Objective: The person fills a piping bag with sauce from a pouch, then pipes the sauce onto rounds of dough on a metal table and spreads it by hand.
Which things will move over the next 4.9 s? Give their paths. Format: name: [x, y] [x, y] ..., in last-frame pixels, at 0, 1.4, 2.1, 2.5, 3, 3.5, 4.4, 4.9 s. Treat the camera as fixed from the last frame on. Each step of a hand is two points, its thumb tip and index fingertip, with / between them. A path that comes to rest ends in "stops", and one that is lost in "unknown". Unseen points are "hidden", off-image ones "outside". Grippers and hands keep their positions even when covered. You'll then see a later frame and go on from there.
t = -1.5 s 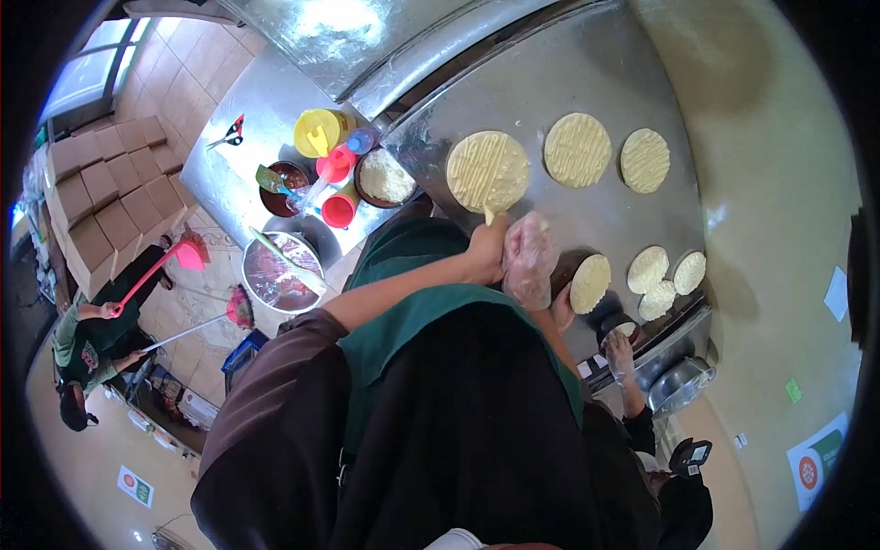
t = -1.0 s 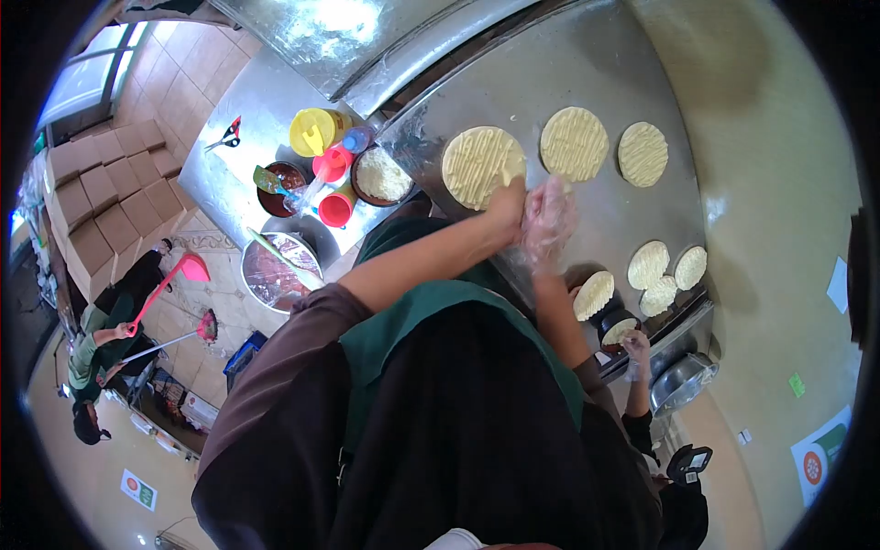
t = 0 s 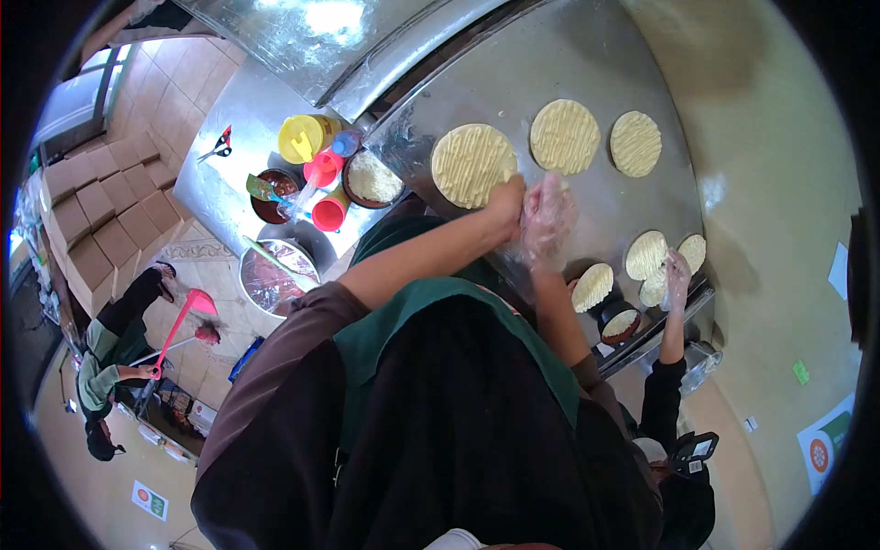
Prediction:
nearly empty piping bag: [517, 186] [508, 167] [523, 230] [547, 248] [591, 248] [320, 259] hidden hidden
large dough round with sauce stripes: [473, 165] [473, 165] [473, 165] [495, 191] [581, 235] [581, 235] [581, 235] hidden
pink plastic cup: [323, 168] [323, 168] [323, 168] [323, 168] [323, 168] [323, 168] [317, 167] [249, 305]
left hand: [521, 178]/[533, 188] [507, 159]/[522, 169] [422, 140]/[408, 138] [482, 136]/[462, 147] [524, 198]/[521, 188] [322, 259]/[316, 251] [329, 182]/[297, 173] [265, 324]/[233, 328]
right hand: [533, 184]/[536, 188] [553, 162]/[535, 184] [593, 208]/[566, 223] [628, 239]/[598, 249] [671, 260]/[644, 261] [330, 229]/[323, 243] [323, 255]/[321, 233] [315, 251]/[317, 244]

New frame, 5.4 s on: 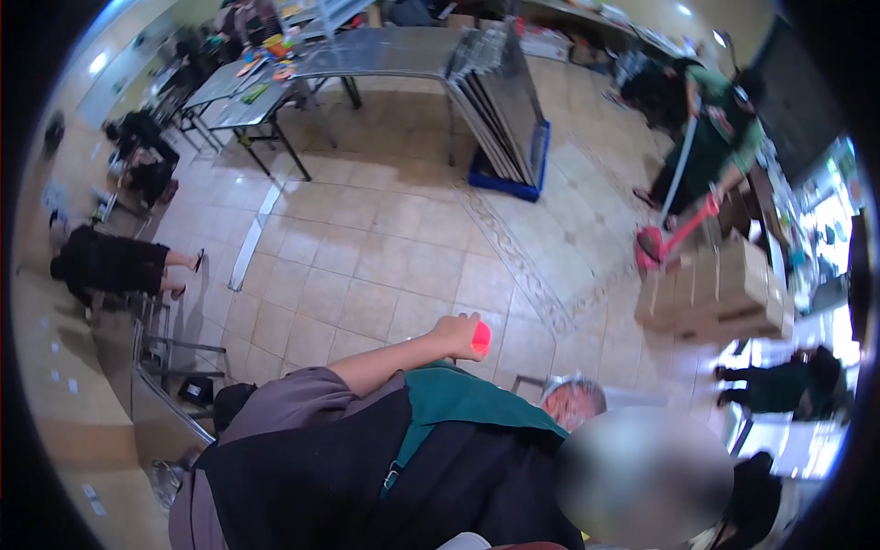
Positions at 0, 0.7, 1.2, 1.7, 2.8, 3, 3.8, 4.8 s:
pink plastic cup: [478, 338] [313, 193] [263, 158] [257, 101] stops
left hand: [478, 356]/[473, 320] [318, 187]/[304, 188] [267, 149]/[256, 157] [256, 101]/[251, 97] [242, 79]/[244, 82] [242, 78]/[243, 81] [239, 88]/[236, 93] [248, 99]/[248, 96]
right hand: [549, 434]/[550, 433] [473, 196]/[482, 198] [295, 102]/[298, 104] [289, 78]/[293, 80] [247, 76]/[248, 79] [242, 75]/[245, 78] [250, 76]/[254, 75] [264, 87]/[259, 90]

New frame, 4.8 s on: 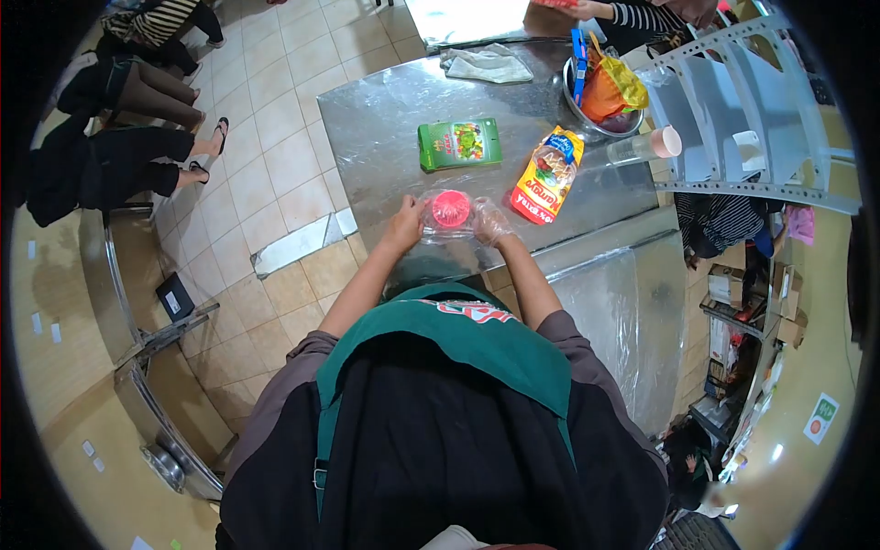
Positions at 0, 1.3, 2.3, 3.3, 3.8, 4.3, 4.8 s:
yellow and red mayonnaise pouch: [547, 175] [521, 196] [535, 223] [485, 242] stops
left hand: [419, 220]/[428, 200] [514, 230]/[506, 199] [521, 305]/[529, 266] [489, 256]/[489, 261] [479, 247]/[481, 256] [475, 250]/[478, 256] [470, 228]/[475, 245]
right hand: [474, 218]/[463, 199] [589, 208]/[571, 193] [493, 279]/[500, 265] [478, 203]/[483, 208] [478, 215]/[483, 202] [476, 218]/[481, 208] [471, 224]/[483, 220]

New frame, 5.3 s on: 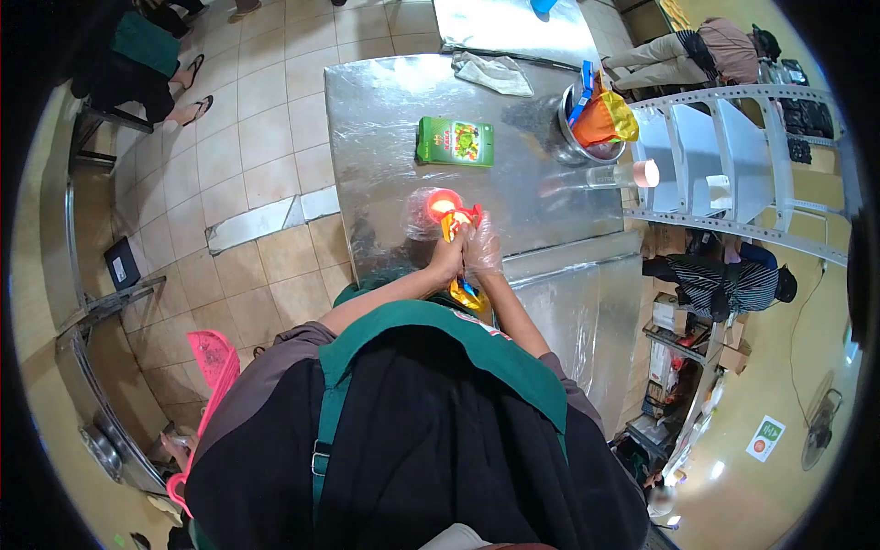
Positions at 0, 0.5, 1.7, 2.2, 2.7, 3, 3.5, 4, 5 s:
yellow and red mayonnaise pouch: [461, 242] [457, 246] [448, 246] [455, 249] [497, 238] [517, 232] [625, 165] [600, 149] [600, 149]
left hand: [466, 225]/[471, 240] [469, 214]/[471, 229] [453, 214]/[462, 222] [452, 220]/[467, 229] [490, 211]/[487, 213] [505, 181]/[506, 183] [419, 188]/[421, 189] [379, 202]/[377, 200] [454, 225]/[441, 194]
right hand: [466, 222]/[476, 218] [467, 227]/[474, 223] [458, 235]/[464, 227] [474, 226]/[481, 220] [529, 238]/[527, 238] [549, 244]/[540, 244] [619, 161]/[627, 168] [560, 151]/[589, 164] [491, 235]/[490, 229]

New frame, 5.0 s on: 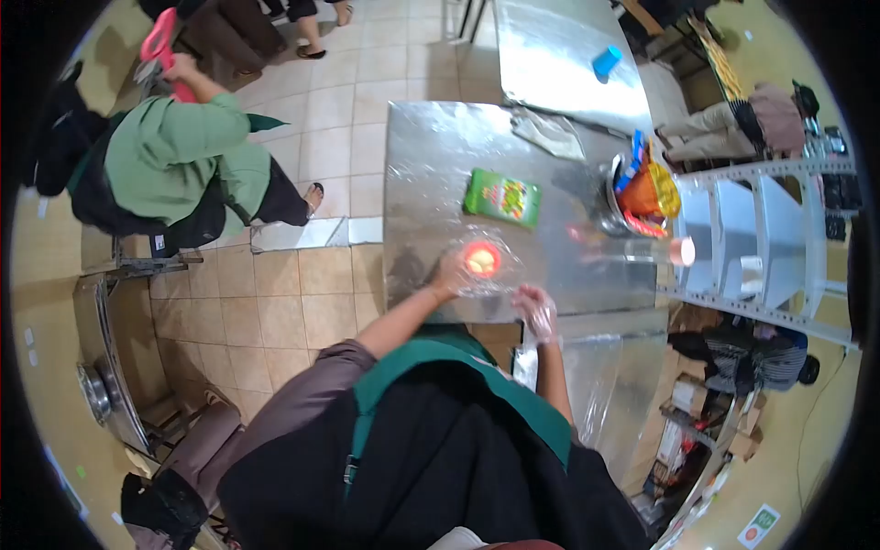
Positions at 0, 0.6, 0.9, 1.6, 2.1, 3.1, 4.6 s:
pink plastic cup: [480, 260] [359, 340] [301, 460] outside outside outside outside
clear plastic piping bag: [481, 263] [364, 332] [290, 454] [261, 549] outside outside outside
left hand: [487, 279]/[480, 247] [374, 359]/[354, 333] [314, 465]/[291, 455] outside outside outside outside
right hand: [520, 294]/[521, 288] [362, 395]/[347, 364] [283, 467]/[276, 464] outside outside outside outside

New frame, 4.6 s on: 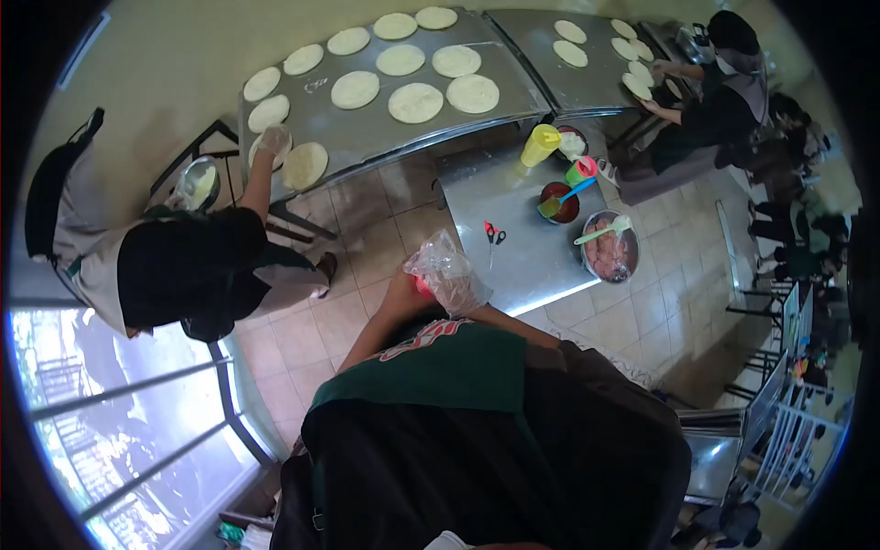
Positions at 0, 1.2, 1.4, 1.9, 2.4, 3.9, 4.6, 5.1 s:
pink plastic cup: [425, 286] [431, 201] [456, 181] [501, 173] [485, 143] [507, 175] [473, 110] [473, 110]
clear plastic piping bag: [444, 271] [454, 199] [481, 186] [525, 151] [523, 91] [461, 39] [434, 38] [441, 30]
left hand: [449, 297]/[441, 260] [447, 219]/[451, 187] [469, 199]/[467, 168] [501, 184]/[504, 161] [491, 133]/[507, 157] [502, 173]/[505, 169] [429, 35]/[437, 36] [435, 31]/[441, 32]
right hand: [427, 279]/[424, 265] [435, 196]/[436, 185] [470, 184]/[476, 168] [522, 143]/[522, 144] [542, 84]/[542, 93] [489, 26]/[477, 34] [436, 33]/[447, 36] [454, 11]/[446, 19]

